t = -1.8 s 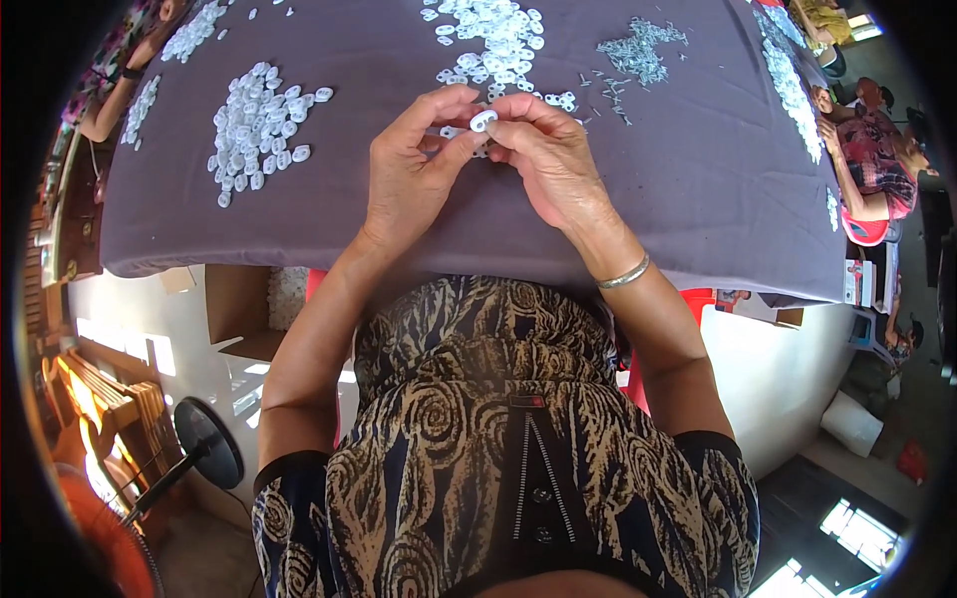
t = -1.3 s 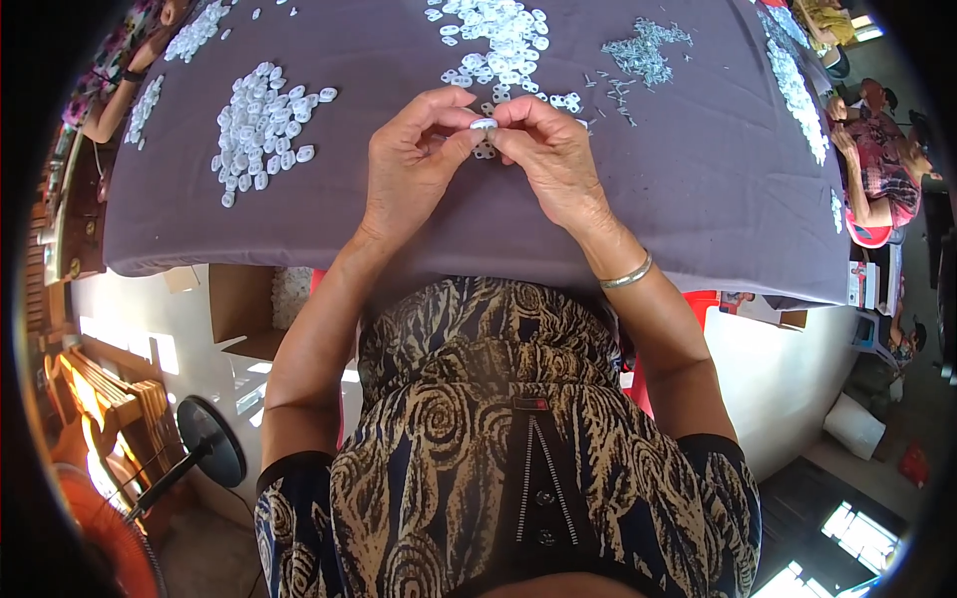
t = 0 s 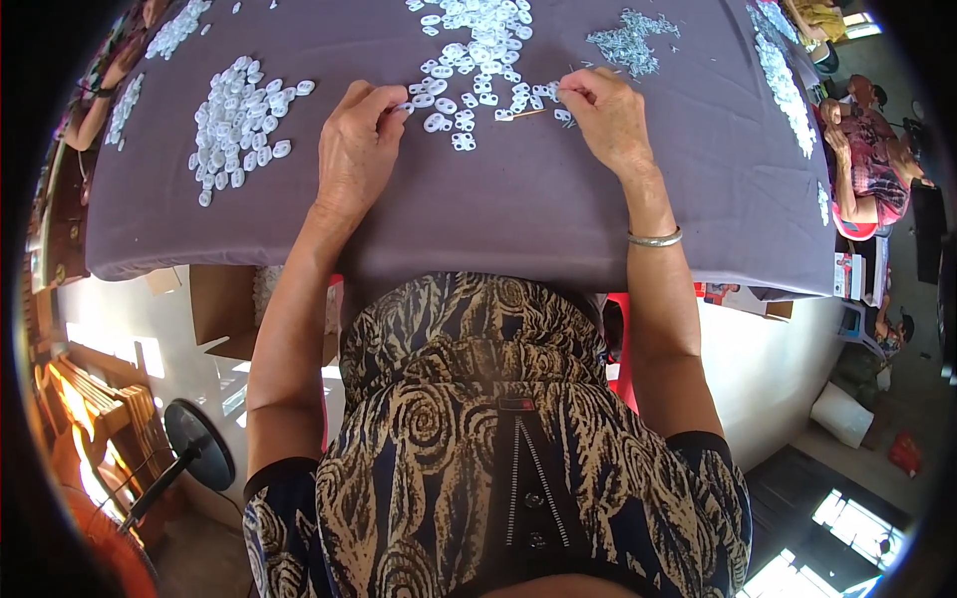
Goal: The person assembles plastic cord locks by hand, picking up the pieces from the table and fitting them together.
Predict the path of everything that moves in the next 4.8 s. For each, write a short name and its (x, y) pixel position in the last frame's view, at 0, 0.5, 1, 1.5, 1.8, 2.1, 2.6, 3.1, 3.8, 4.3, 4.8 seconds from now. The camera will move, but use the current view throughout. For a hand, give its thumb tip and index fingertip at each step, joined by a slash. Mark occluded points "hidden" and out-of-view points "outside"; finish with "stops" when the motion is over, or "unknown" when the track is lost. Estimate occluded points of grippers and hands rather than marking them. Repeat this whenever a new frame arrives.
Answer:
white oval cord lock shell: (405, 106) (424, 98) (463, 99) hidden hidden hidden hidden hidden (437, 84) (430, 96) (427, 97)
small white two-hole plastic insert: (555, 91) (545, 85) (495, 106) (467, 114) (468, 112) (465, 114) (469, 114) (473, 113) (447, 110) (452, 114) (457, 115)
tiny metal spring: hidden hidden hidden hidden hidden hidden hidden hidden hidden (574, 94) (464, 96)
left hand: (399, 112)/(401, 97) (414, 104)/(415, 90) (468, 123)/(461, 89) (459, 120)/(454, 82) (456, 116)/(451, 82) (453, 116)/(453, 97) (461, 118)/(466, 103) (460, 115)/(465, 105) (441, 115)/(441, 93) (451, 117)/(445, 90) (453, 117)/(441, 90)
right hand: (567, 92)/(569, 87) (550, 88)/(551, 86) (503, 102)/(498, 96) (476, 117)/(471, 121) (474, 120)/(470, 122) (473, 122)/(476, 119) (481, 122)/(487, 120) (479, 120)/(480, 120) (567, 94)/(572, 90) (578, 95)/(588, 99) (472, 86)/(465, 91)

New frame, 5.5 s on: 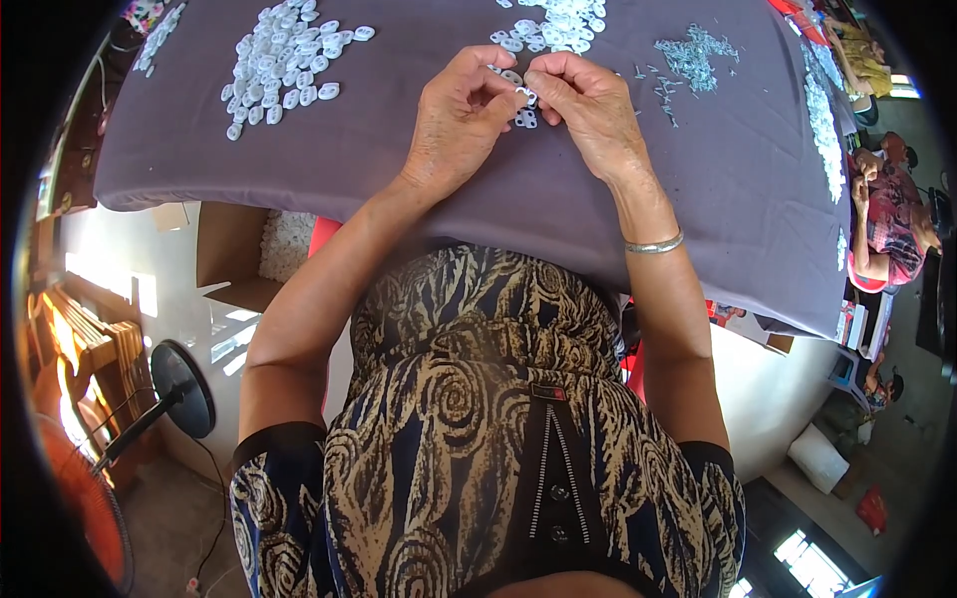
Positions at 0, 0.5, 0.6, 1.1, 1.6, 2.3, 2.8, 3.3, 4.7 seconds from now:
small white two-hole plastic insert: (526, 96) (525, 96) (524, 96) (522, 99) (508, 90) (476, 66) (475, 66) (477, 65) (483, 66)
left hand: (519, 96)/(512, 66) (520, 98)/(512, 66) (520, 99)/(513, 68) (522, 102)/(514, 72) (509, 91)/(499, 63) (477, 69)/(472, 42) (472, 66)/(467, 42) (476, 66)/(467, 41) (479, 70)/(472, 43)
right hand: (531, 77)/(524, 79) (528, 81)/(526, 84) (527, 82)/(528, 85) (526, 88)/(534, 96) (568, 67)/(559, 73) (567, 117)/(565, 102) (624, 77)/(621, 77) (543, 69)/(544, 64) (539, 52)/(534, 44)

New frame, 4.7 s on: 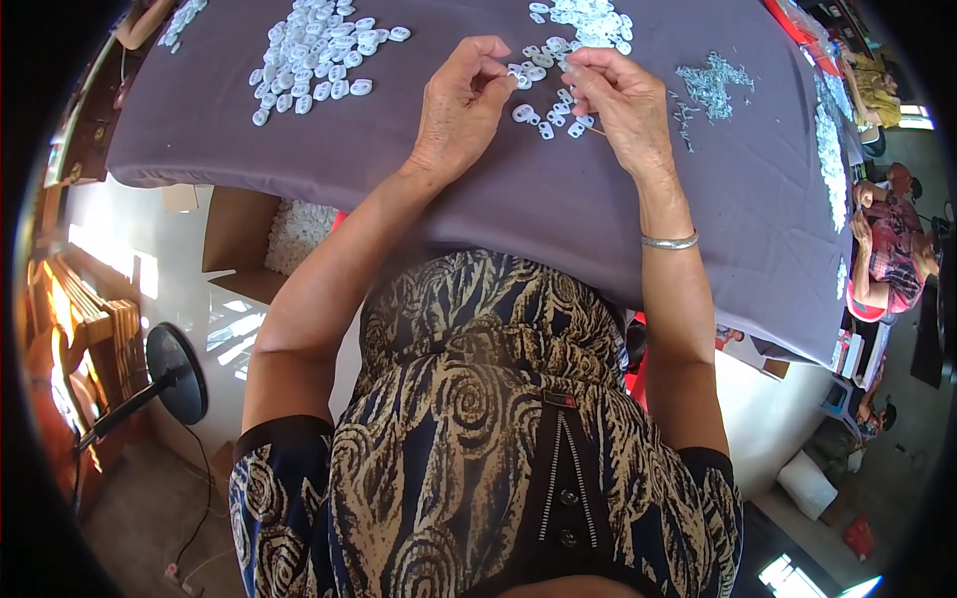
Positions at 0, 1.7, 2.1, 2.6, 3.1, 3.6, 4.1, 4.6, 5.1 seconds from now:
small white two-hole plastic insert: (514, 78) (540, 103) (541, 101) (535, 95) (540, 92) (541, 89) hidden hidden hidden
small white two-hole plastic insert: (568, 66) (548, 82) (543, 88) (542, 83) (546, 82) (543, 79) hidden hidden hidden
left hand: (510, 81)/(506, 54) (529, 102)/(536, 68) (531, 100)/(535, 67) (529, 91)/(522, 59) (526, 81)/(529, 58) (527, 78)/(528, 54) (524, 75)/(526, 46) (531, 82)/(534, 52) (527, 83)/(534, 56)
right hand: (570, 69)/(566, 61) (562, 82)/(549, 71) (558, 85)/(546, 76) (542, 98)/(538, 80) (545, 98)/(542, 70) (540, 96)/(539, 71) (537, 84)/(534, 89) (549, 88)/(545, 96) (547, 92)/(543, 98)

